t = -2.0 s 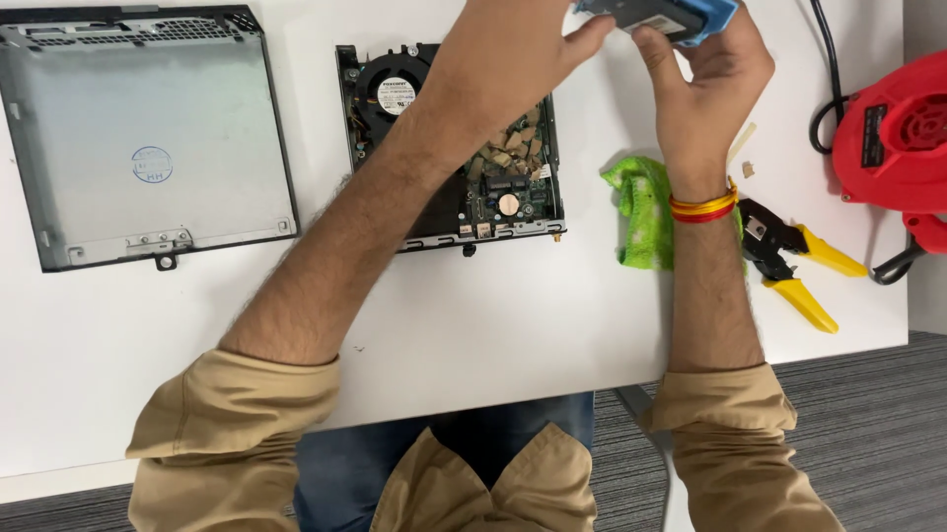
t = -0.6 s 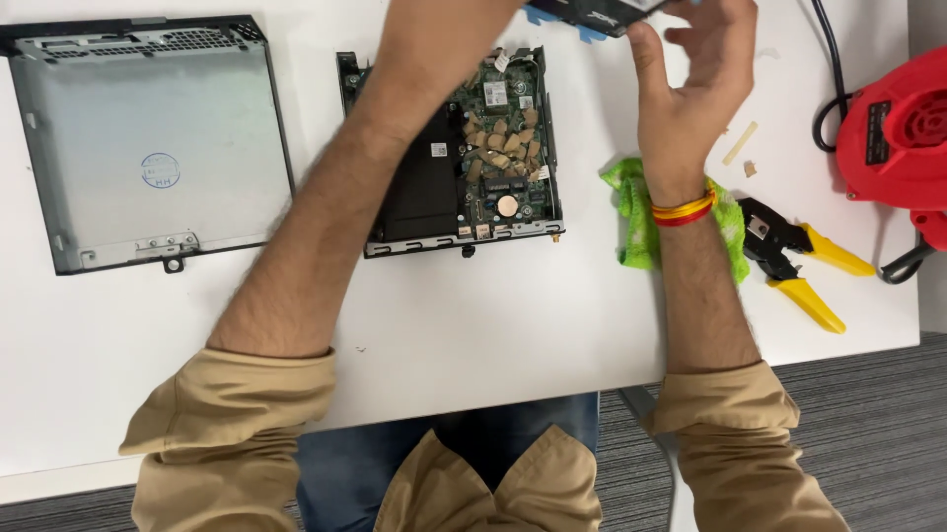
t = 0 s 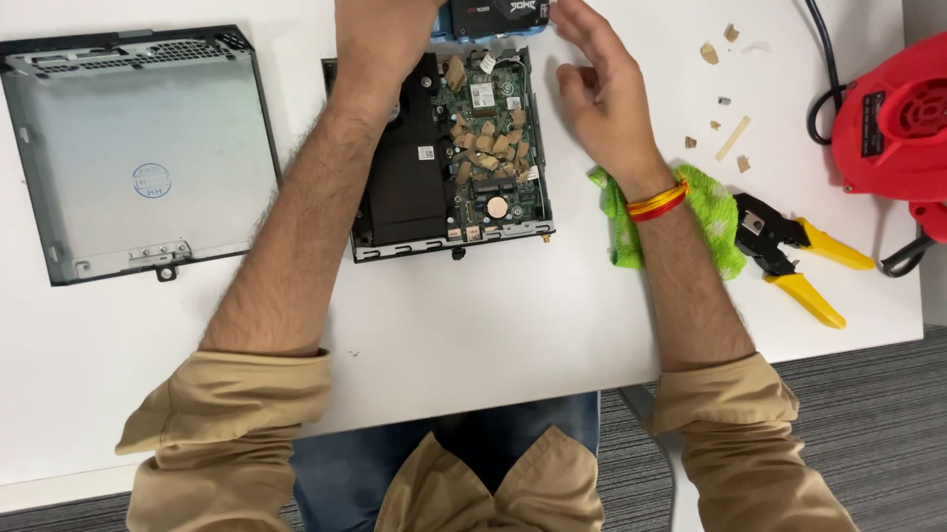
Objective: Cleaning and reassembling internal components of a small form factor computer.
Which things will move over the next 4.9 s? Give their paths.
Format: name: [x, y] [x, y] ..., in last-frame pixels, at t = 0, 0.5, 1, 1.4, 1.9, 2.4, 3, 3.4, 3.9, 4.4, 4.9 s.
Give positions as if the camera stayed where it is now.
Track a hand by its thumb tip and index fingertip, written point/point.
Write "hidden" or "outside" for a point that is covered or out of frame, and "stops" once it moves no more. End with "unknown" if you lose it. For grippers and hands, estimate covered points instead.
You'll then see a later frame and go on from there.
black SSD in blue caddy: [493, 15] [488, 13] [487, 10] [482, 8] outside stops
tan cardboard scrap: [456, 71] [456, 71] [456, 71] [456, 71] hidden hidden [493, 78] [485, 90] [621, 35] [665, 44] [713, 54]
left hand: outside/[442, 2] outside/[436, 8] [416, 1]/[420, 23] [416, 5]/[423, 23] [462, 64]/[441, 33] [459, 66]/[457, 56] [494, 95]/[493, 79] [478, 96]/[476, 84] [594, 331]/[580, 336] [587, 368]/[578, 362] [581, 373]/[577, 364]
right hand: [562, 69]/outside [559, 87]/[557, 4] [556, 86]/[558, 1] [554, 84]/[554, 1] [549, 48]/[561, 12] [555, 48]/[570, 12] [507, 89]/[513, 71] [501, 100]/[505, 86] [650, 24]/[640, 8] [690, 21]/outside [526, 134]/[524, 119]

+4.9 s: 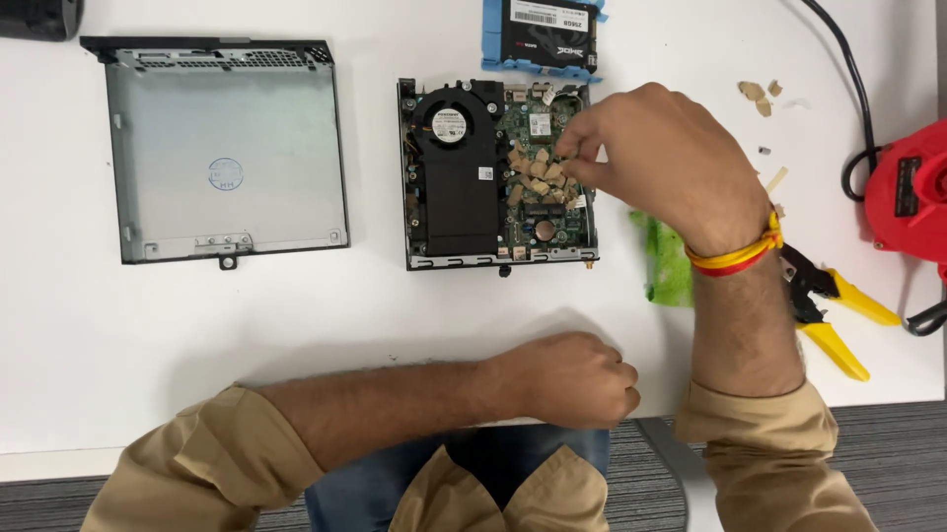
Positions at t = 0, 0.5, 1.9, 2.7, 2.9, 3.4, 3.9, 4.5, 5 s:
tan cardboard scrap: hidden hidden [695, 128] [714, 149] stops
tan cardboard scrap: hidden hidden hidden [757, 124] [728, 141] [649, 187] stops
tan cardboard scrap: hidden hidden [563, 152] [563, 152] [563, 152] [563, 152] [568, 148] [576, 146] [707, 114]
right hand: [569, 168]/[568, 153] [557, 176]/[556, 164] [721, 129]/[720, 115] [777, 121]/[780, 89] [790, 109]/[786, 74] [637, 126]/[629, 103] [574, 146]/[578, 135] [579, 143]/[584, 135] [719, 109]/[732, 94]

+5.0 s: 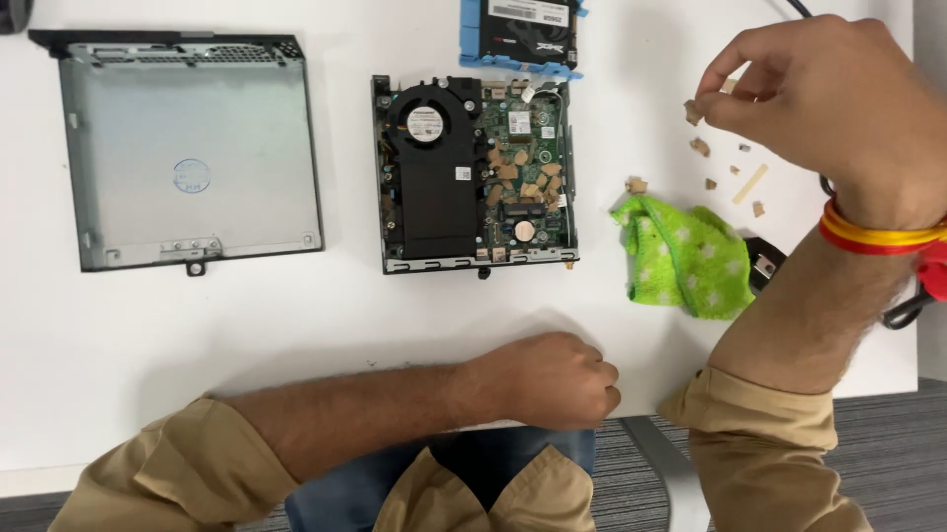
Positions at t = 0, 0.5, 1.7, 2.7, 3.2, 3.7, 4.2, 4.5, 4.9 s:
tan cardboard scrap: [636, 185] [636, 185] [636, 185] [636, 185] [636, 185] [632, 185] [672, 149] stops
tan cardboard scrap: [692, 111] [672, 117] stops
tan cardboard scrap: hidden hidden [521, 90] [626, 84] [712, 91] hidden hidden hidden hidden
right hand: [709, 108]/[721, 92] [772, 93]/[789, 64] [542, 87]/[534, 78] [640, 82]/[646, 80] [730, 99]/[740, 83] [642, 189]/[656, 137] [650, 127]/[679, 90] [667, 91]/[677, 71] [488, 158]/[502, 137]

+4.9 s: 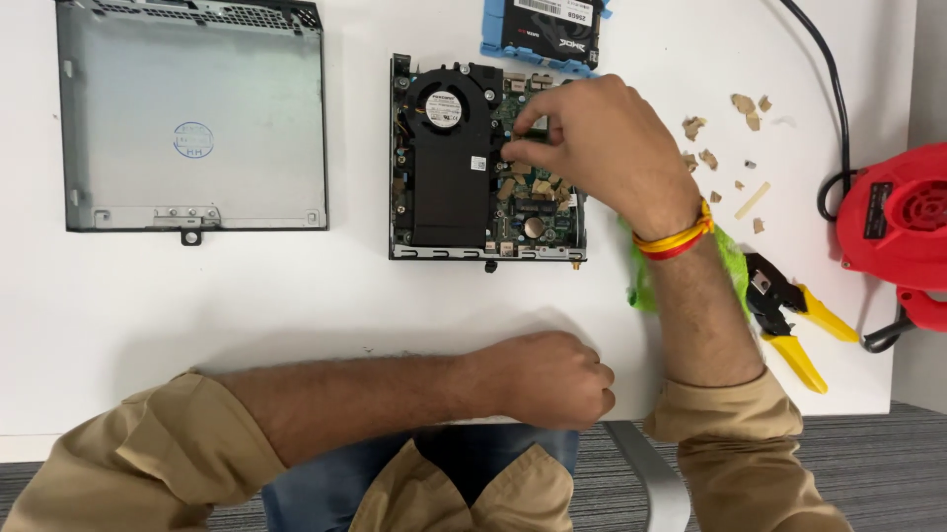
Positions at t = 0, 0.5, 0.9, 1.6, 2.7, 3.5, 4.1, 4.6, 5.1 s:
tan cardboard scrap: [513, 147] [513, 147] [513, 147] [509, 143] [687, 67] [712, 111] [719, 141] stops
right hand: [510, 153]/[525, 133] [551, 148]/[554, 133] [526, 159]/[523, 133] [522, 153]/[528, 136] [710, 76]/[695, 60] [723, 107]/[721, 90] [755, 115]/[750, 91] [709, 127]/[717, 86] [558, 160]/[552, 150]

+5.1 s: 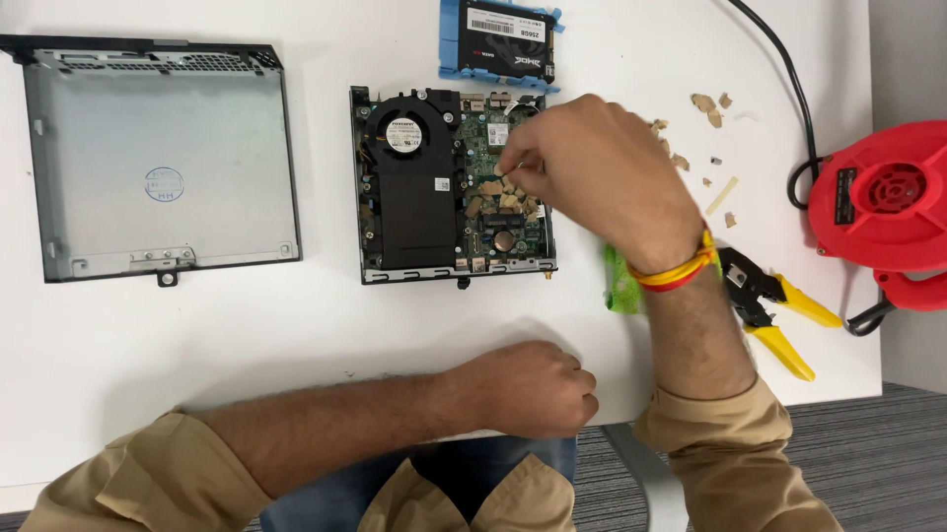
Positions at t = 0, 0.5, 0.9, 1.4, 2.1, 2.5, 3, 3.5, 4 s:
tan cardboard scrap: [503, 171] [566, 135] [622, 102] [662, 121] stops
pale cardboard scrap: hidden hidden hidden hidden [698, 109] [706, 111] [647, 147] stops
right hand: [520, 175]/[514, 167] [511, 184]/[508, 187] [630, 109]/[630, 89] [709, 120]/[699, 109] [714, 121]/[711, 96] [722, 123]/[716, 99] [724, 110]/[730, 82] [686, 127]/[694, 89] [518, 159]/[513, 154]

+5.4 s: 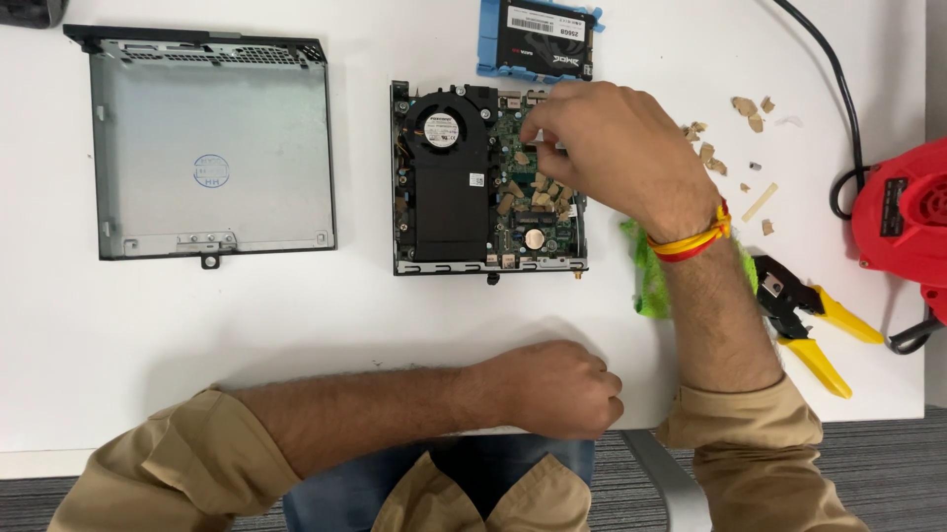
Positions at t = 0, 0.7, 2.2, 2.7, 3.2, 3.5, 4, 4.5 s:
right hand: [551, 153]/[537, 138] [540, 159]/[509, 127] [630, 101]/[638, 82] [632, 105]/[633, 90] [632, 98]/[638, 89] [632, 109]/[639, 93] [628, 95]/[642, 83] [631, 97]/[635, 86]

